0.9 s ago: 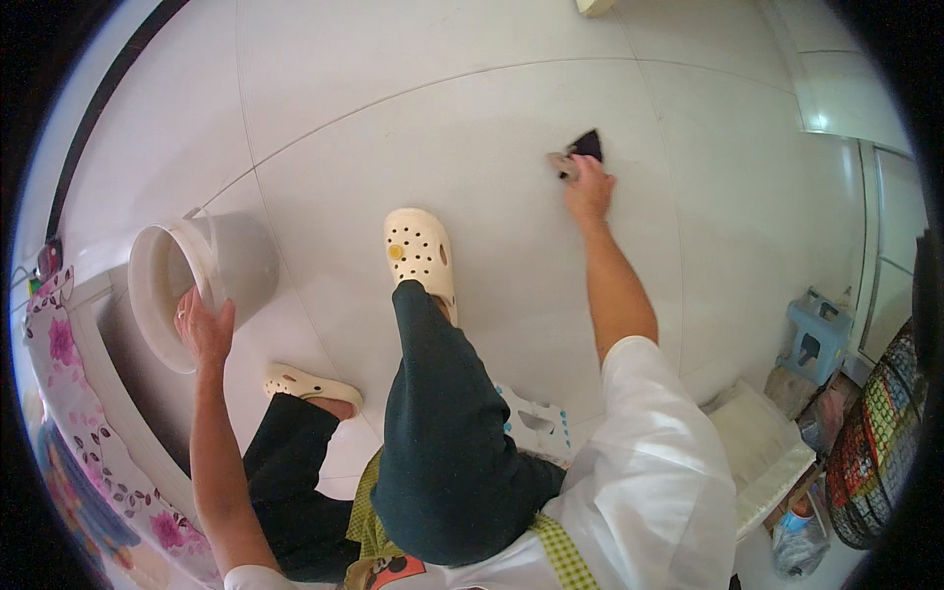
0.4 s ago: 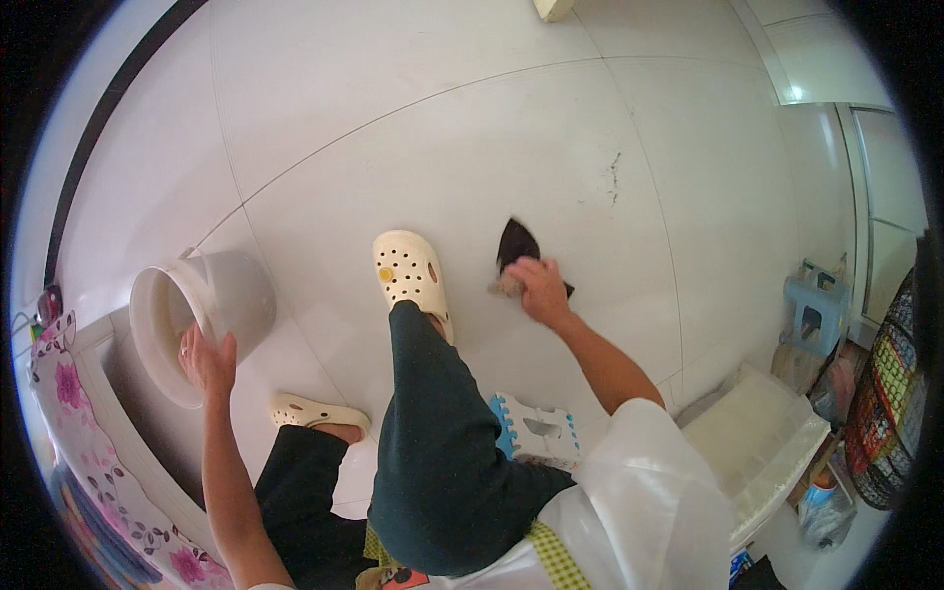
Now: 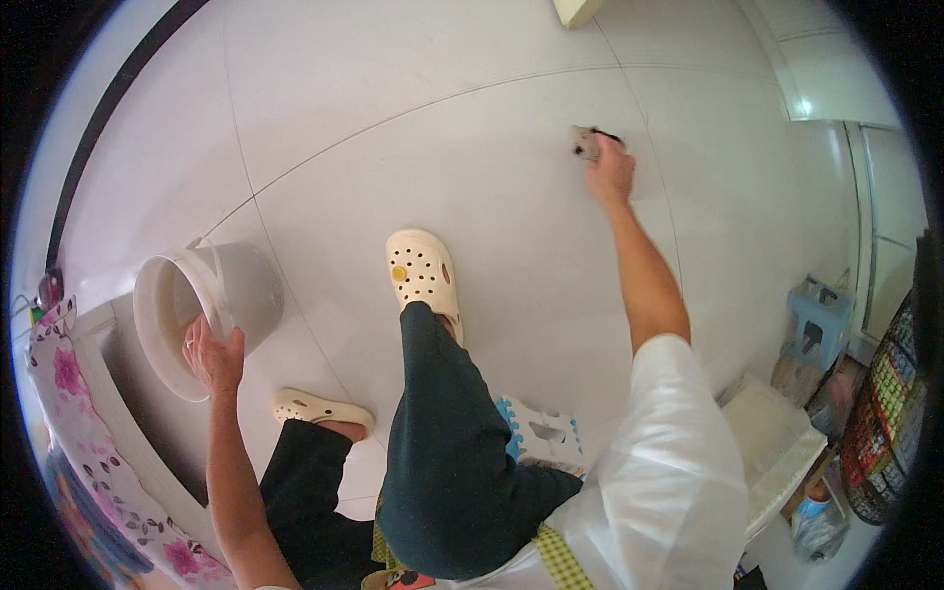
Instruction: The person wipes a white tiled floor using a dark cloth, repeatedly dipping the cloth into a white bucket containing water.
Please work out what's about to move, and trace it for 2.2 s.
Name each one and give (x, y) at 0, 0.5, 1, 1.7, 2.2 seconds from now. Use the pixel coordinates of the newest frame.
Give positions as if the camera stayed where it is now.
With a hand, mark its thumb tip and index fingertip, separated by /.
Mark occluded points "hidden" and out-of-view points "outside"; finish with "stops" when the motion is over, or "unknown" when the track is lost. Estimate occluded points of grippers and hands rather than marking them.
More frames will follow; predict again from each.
dark cloth with a gray-brown patch: (593, 145) (322, 243) (627, 144) (563, 193) (616, 190)
right hand: (592, 162)/(591, 142) (330, 259)/(319, 258) (619, 159)/(617, 130) (576, 226)/(559, 213) (616, 213)/(612, 200)

